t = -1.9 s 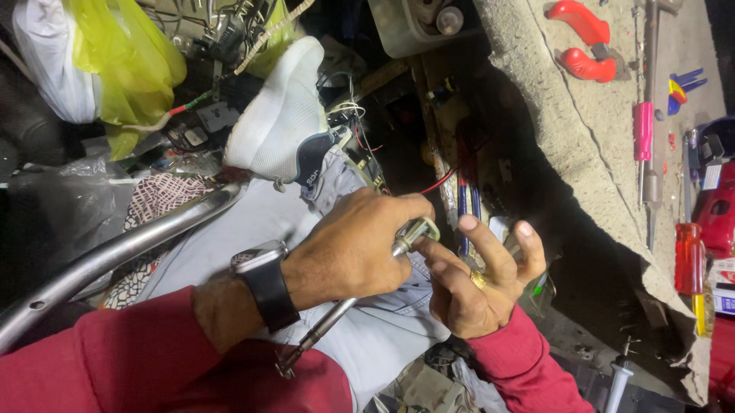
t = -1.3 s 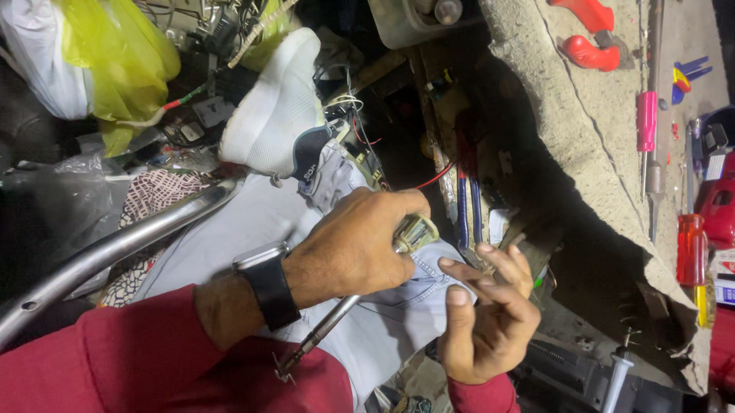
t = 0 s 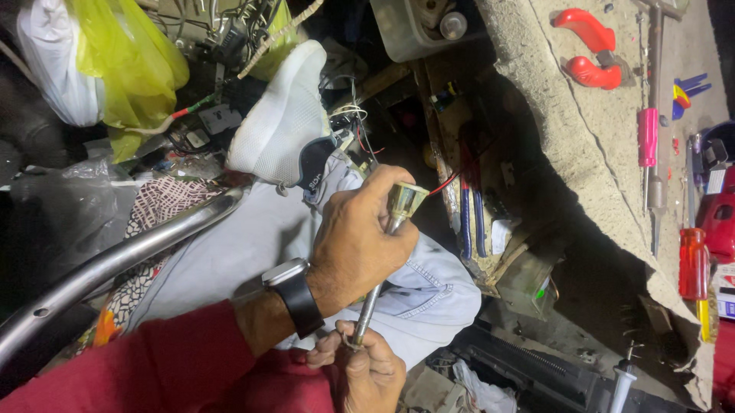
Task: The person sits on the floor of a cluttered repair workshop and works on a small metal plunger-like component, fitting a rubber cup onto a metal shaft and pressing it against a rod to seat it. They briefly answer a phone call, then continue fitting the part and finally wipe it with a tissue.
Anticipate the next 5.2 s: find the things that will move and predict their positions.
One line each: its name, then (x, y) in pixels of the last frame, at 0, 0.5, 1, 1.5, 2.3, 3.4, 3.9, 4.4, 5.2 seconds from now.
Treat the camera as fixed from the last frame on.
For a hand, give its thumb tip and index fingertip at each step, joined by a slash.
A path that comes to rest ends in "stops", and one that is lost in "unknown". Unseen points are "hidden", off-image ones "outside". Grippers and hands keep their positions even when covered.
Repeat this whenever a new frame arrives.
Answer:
metal shaft with cup-shaped end: (380, 275) (365, 252) (338, 282) (329, 308) (345, 284) (363, 234) (365, 232) (369, 216) (369, 207)
left hand: (398, 225)/(398, 193) (396, 191)/(390, 143) (389, 238)/(389, 189) (362, 274)/(371, 237) (376, 260)/(388, 227) (392, 213)/(400, 176) (392, 206)/(403, 164) (404, 185)/(404, 151) (413, 168)/(404, 140)
right hand: (359, 345)/(340, 313) (346, 325)/(339, 297) (365, 328)/(395, 288) (394, 283)/(372, 257) (421, 255)/(419, 239) (405, 205)/(404, 193) (409, 194)/(406, 185) (421, 185)/(412, 171) (428, 173)/(421, 163)

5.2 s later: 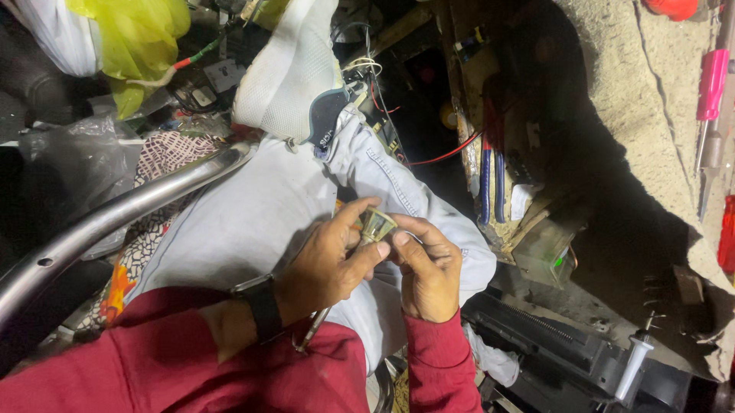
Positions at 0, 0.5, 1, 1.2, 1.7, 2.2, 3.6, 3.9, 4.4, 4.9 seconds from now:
metal shaft with cup-shaped end: (341, 281) (347, 260) (368, 231) (370, 225) (371, 226) (372, 227) (366, 232) (366, 234) (365, 233) (321, 214)
left hand: (381, 248)/(376, 202) (381, 225)/(377, 183) (392, 188)/(380, 152) (393, 179)/(382, 141) (398, 180)/(390, 143) (403, 193)/(402, 154) (395, 198)/(398, 160) (399, 204)/(401, 169) (402, 207)/(404, 176) (357, 174)/(353, 141)
right hand: (401, 237)/(396, 220) (408, 239)/(413, 214) (361, 286)/(359, 275) (377, 277)/(359, 278) (376, 276)/(348, 282) (424, 210)/(439, 185) (420, 202)/(424, 174) (434, 220)/(433, 201) unknown

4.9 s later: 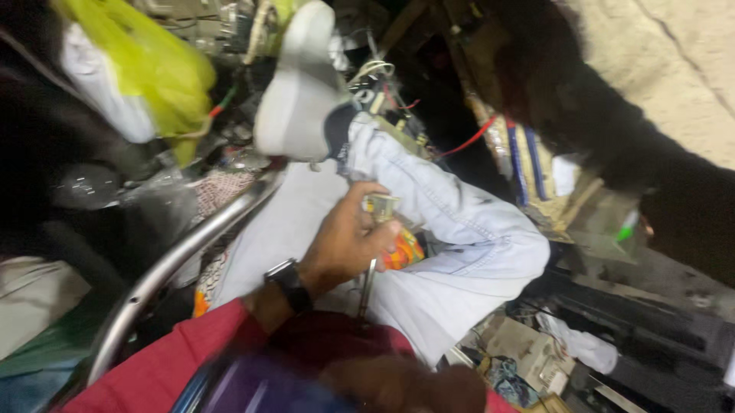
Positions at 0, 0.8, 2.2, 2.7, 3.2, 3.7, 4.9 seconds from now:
metal shaft with cup-shaped end: (372, 262) hidden (325, 306) (322, 311) (341, 253) (355, 250) (365, 228)
black smartphone: (264, 388) (353, 222) (346, 229) (339, 235) (235, 278) hidden hidden
left hand: (396, 223)/(387, 191) (377, 214)/(373, 205) (335, 181)/(364, 201) (336, 193)/(352, 220) (388, 235)/(396, 200) (387, 226)/(386, 189) (374, 181)/(364, 142)
right hand: outside/(287, 384) (365, 263)/(354, 200) (403, 228)/(328, 212) (385, 238)/(323, 224) (392, 298)/(285, 299) (502, 78)/(483, 52) (338, 301)/(371, 267)

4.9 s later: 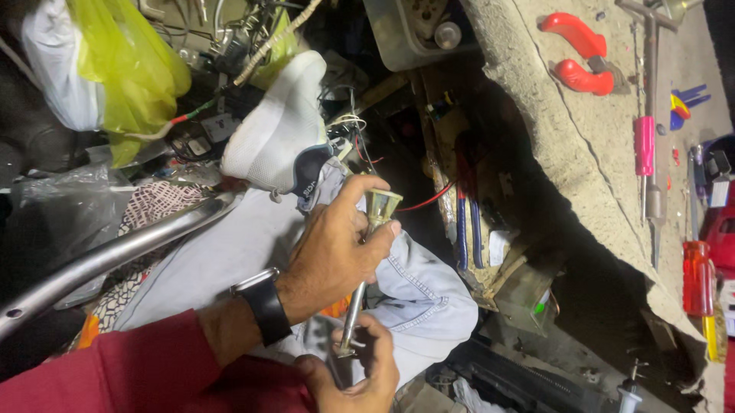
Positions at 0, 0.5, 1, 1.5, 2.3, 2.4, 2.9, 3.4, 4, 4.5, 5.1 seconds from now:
metal shaft with cup-shaped end: (363, 276) (367, 272) (363, 273) (348, 277) (339, 291) (338, 291) (336, 287) (336, 287) (355, 276) (343, 274) (361, 255)
left hand: (396, 230)/(387, 189) (393, 225)/(384, 185) (395, 225)/(385, 188) (395, 234)/(397, 201) (394, 259)/(413, 233) (403, 256)/(425, 226) (397, 266)/(417, 241) (396, 264)/(416, 229) (396, 256)/(414, 226) (401, 247)/(423, 213) (406, 200)/(410, 163)
right hand: (310, 356)/(350, 321) (366, 347)/(328, 335) (357, 344)/(316, 333) (401, 316)/(449, 289) (419, 246)/(441, 265) (424, 250)/(443, 269) (467, 266)/(497, 267) (444, 267)/(465, 261) (424, 237)/(439, 252) (465, 252)/(494, 249) (347, 336)/(337, 306)

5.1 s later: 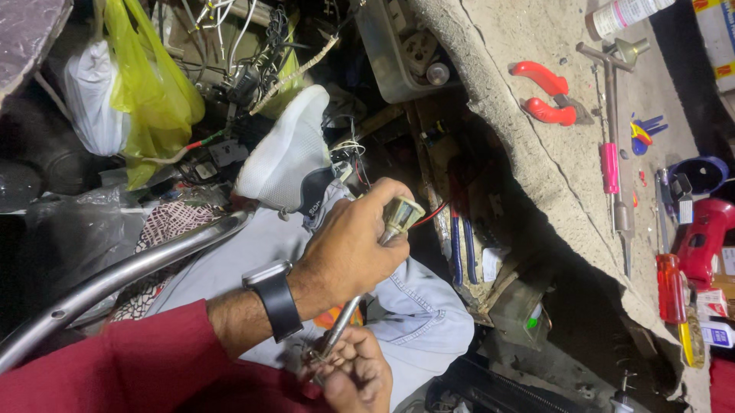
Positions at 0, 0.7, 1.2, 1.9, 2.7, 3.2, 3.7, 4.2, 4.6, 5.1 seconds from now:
metal shaft with cup-shaped end: (361, 289) (359, 283) (356, 283) (348, 302) (348, 309) (349, 312) (365, 276) (363, 278) (363, 277) (353, 290)
left hand: (401, 239)/(404, 205) (394, 225)/(392, 188) (392, 226)/(392, 191) (397, 262)/(408, 227) (404, 275)/(421, 244) (407, 280)/(424, 246) (405, 218)/(401, 185) (394, 215)/(388, 186) (395, 216)/(388, 187) (400, 249)/(407, 214)
right hand: (348, 366)/(337, 337) (345, 354)/(325, 334) (353, 354)/(338, 310) (421, 260)/(432, 266) (457, 275)/(485, 265) (453, 279)/(480, 275) (363, 356)/(370, 308) (364, 342)/(335, 327) (360, 344)/(334, 327) (424, 281)/(451, 263)

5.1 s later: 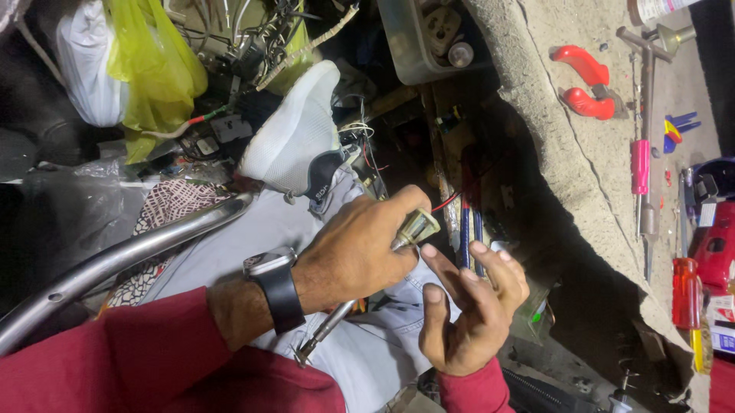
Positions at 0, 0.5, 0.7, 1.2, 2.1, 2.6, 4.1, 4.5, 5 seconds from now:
metal shaft with cup-shaped end: (361, 287) (359, 299) (354, 304) (349, 307) (368, 289) (361, 295) (363, 299) (363, 304) (364, 307)
left hand: (412, 248)/(421, 211) (416, 264)/(427, 229) (413, 269)/(427, 234) (404, 270)/(413, 233) (410, 246)/(415, 206) (411, 257)/(419, 221) (424, 257)/(432, 221) (420, 268)/(431, 232) (418, 273)/(438, 238)
right hand: (434, 281)/(465, 266) (453, 256)/(455, 274) (452, 261)/(451, 272) (454, 299)/(481, 286) (326, 369)/(319, 342) (389, 394)/(474, 320) (437, 276)/(460, 269) (441, 262)/(454, 271) (453, 259)/(453, 268)

